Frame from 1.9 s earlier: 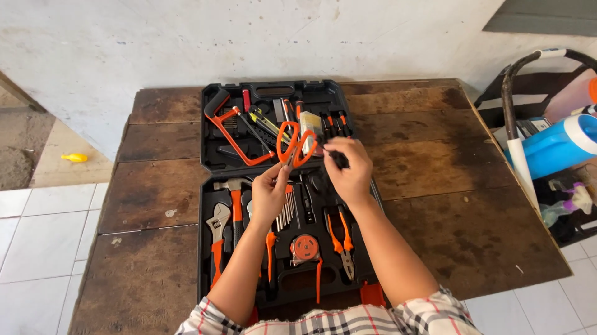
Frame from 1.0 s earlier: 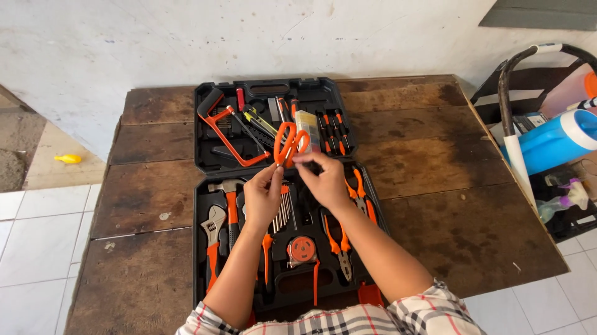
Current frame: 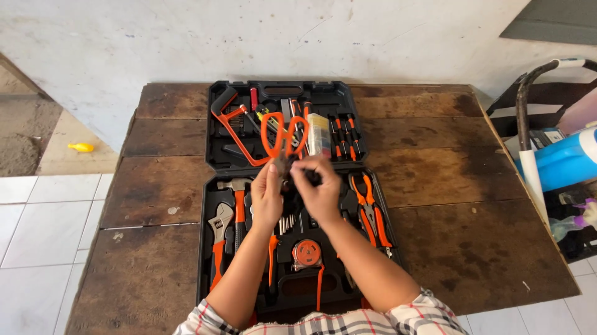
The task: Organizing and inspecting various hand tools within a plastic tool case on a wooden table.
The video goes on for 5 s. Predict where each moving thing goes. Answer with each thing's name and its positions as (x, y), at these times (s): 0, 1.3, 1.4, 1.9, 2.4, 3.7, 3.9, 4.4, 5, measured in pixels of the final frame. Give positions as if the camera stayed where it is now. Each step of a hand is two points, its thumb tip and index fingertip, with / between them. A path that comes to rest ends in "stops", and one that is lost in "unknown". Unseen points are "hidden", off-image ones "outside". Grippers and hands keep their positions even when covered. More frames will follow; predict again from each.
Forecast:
orange-handled scissors: (284, 152) (278, 148) (283, 146) (279, 154) (291, 158) (292, 163) (294, 166) (293, 166) (303, 164)
black cloth: (312, 177) (321, 172) (307, 179) (316, 179) hidden (353, 169) (328, 173) (379, 188) (343, 196)
left hand: (273, 167)/(283, 155) (269, 156)/(279, 152) (274, 154)/(284, 145) (270, 162)/(281, 155) (284, 169)/(293, 160) (288, 172)/(290, 163) (291, 173)/(293, 164) (290, 175)/(292, 164) (300, 172)/(302, 164)
right hand: (294, 170)/(297, 168) (322, 177)/(314, 166) (312, 183)/(303, 174) (321, 182)/(316, 175) (325, 191)/(323, 180) (348, 171)/(347, 167) (325, 178)/(321, 172) (337, 178)/(330, 168) (328, 175)/(325, 170)

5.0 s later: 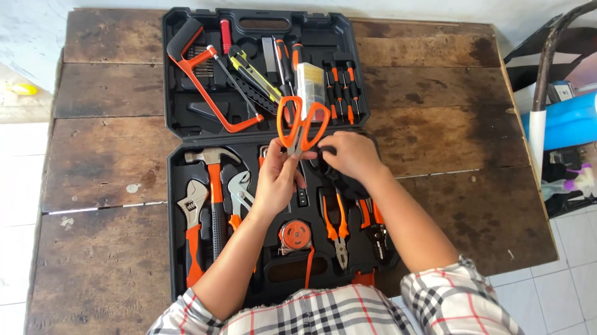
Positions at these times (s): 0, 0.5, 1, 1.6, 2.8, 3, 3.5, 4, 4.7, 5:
orange-handled scissors: (298, 141) (292, 140) (292, 140) (295, 137) (287, 150) (291, 157) (282, 154) (269, 148) (270, 149) (274, 150)
black cloth: (341, 177) (351, 181) (332, 170) (309, 157) (327, 207) (333, 178) (348, 195) (338, 191) (334, 176) (345, 172)
left hand: (294, 151)/(297, 140) (287, 152)/(290, 140) (287, 153)/(291, 140) (288, 146)/(279, 123) (287, 158)/(280, 144) (292, 159)/(283, 150) (278, 156)/(272, 146) (265, 155)/(257, 140) (265, 155)/(257, 142) (270, 158)/(260, 141)
right hand: (326, 152)/(322, 145) (329, 150)/(329, 145) (311, 153)/(307, 140) (322, 181)/(308, 172) (336, 210)/(322, 200) (331, 185)/(325, 180) (321, 173)/(316, 168) (313, 171)/(303, 151) (313, 151)/(307, 146) (327, 144)/(321, 138)

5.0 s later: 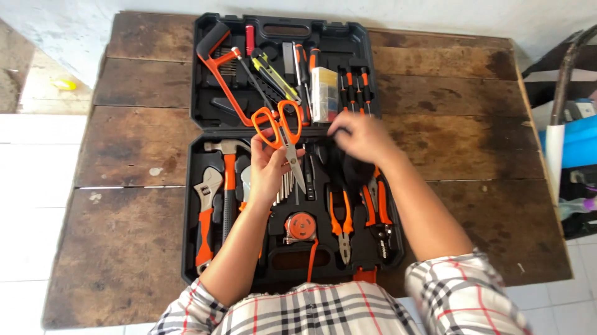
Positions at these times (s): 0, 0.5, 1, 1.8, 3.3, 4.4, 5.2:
orange-handled scissors: (285, 140) (293, 144) (293, 145) (292, 143) (294, 147) (303, 148) (332, 164)
black cloth: (353, 166) (360, 178) (376, 150) (310, 153) (352, 165) (337, 179) (365, 159)
left hand: (281, 147)/(273, 132) (288, 150)/(282, 134) (290, 149)/(283, 134) (288, 148)/(281, 133) (291, 152)/(284, 134) (300, 154)/(294, 134) (349, 173)/(317, 144)
right hand: (336, 137)/(331, 131) (359, 155)/(357, 147) (336, 155)/(324, 147) (309, 159)/(308, 147) (354, 164)/(351, 156) (341, 191)/(327, 183) (361, 139)/(358, 128)

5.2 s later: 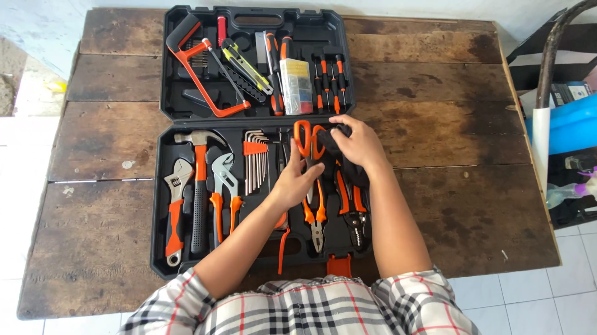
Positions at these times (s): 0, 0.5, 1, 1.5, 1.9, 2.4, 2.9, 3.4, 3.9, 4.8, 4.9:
black cloth: (340, 152) (337, 154) (336, 149) (335, 146) (343, 198) (338, 200) (338, 209) (294, 188) (328, 125) (294, 159) (319, 140)
orange and black combination pliers: (315, 218) (315, 218) (315, 218) (315, 218) (315, 218) (315, 218) (309, 189) (291, 159) (294, 185) (280, 183) (273, 176)
left hand: (321, 166)/(291, 138) (305, 166)/(291, 136) (312, 159)/(301, 128) (311, 174)/(301, 140) (306, 198)/(299, 177) (306, 205)/(295, 170) (316, 199)/(313, 183) (292, 189)/(288, 204) (286, 210)/(288, 219) (258, 177)/(279, 200) (254, 176)/(276, 197)
right hand: (334, 131)/(332, 120) (329, 142)/(325, 127) (321, 148)/(323, 127) (323, 149)/(326, 130) (319, 188)/(335, 176) (318, 197)/(333, 175) (320, 189)/(322, 182) (260, 175)/(267, 172) (305, 109)/(310, 112) (330, 101)/(321, 127) (362, 93)/(355, 115)

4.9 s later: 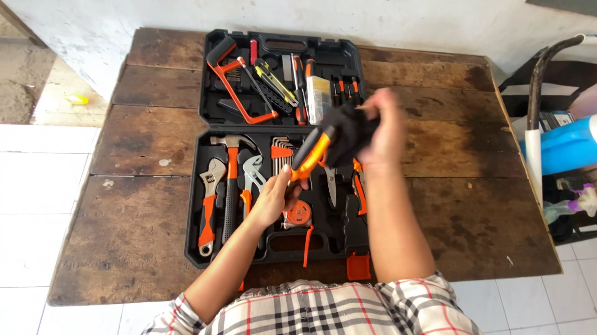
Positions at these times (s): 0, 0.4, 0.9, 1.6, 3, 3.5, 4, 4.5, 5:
black cloth: (347, 132) (357, 155) (323, 168) (352, 153) (344, 162) (361, 156) (356, 129) (345, 142) (369, 116)
orange and black combination pliers: (305, 164) (306, 158) (307, 152) (317, 160) (309, 185) (278, 158) (305, 175) (307, 164) (300, 169)
left hand: (286, 166)/(303, 188) (310, 175)/(309, 174) (302, 170)/(306, 171) (309, 174)/(311, 162) (299, 178)/(297, 184) (288, 169)/(297, 160) (305, 188)/(312, 185) (309, 179)/(307, 171) (309, 194)/(294, 174)
right hand: (385, 92)/(379, 111) (293, 155)/(295, 151) (311, 162)/(321, 157) (344, 140)/(347, 147) (326, 183)/(325, 171) (338, 156)/(337, 149) (337, 128)/(336, 112) (348, 111)/(337, 100) (361, 120)/(360, 99)

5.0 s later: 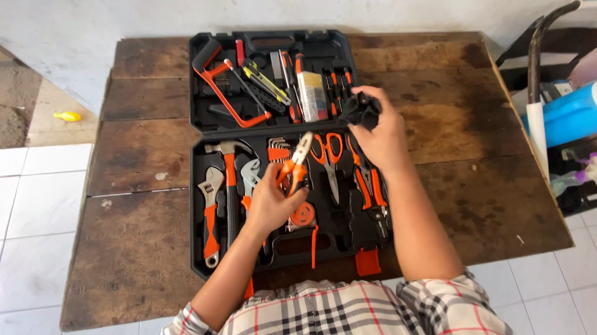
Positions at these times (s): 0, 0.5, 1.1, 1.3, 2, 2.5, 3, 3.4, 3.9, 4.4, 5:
black cloth: (360, 111) (319, 200) (321, 208) (360, 252) (372, 203) (380, 193) (350, 216) (349, 241) (383, 221) (385, 227) (342, 256)
right hand: (352, 115)/(351, 94) (312, 195)/(312, 181) (317, 186)/(308, 176) (338, 220)/(337, 215) (336, 195)/(332, 186) (335, 199)/(329, 193) (353, 188)/(336, 180) (342, 209)/(333, 205) (338, 215)/(338, 210) (336, 224)/(339, 221) (338, 225)/(341, 222)

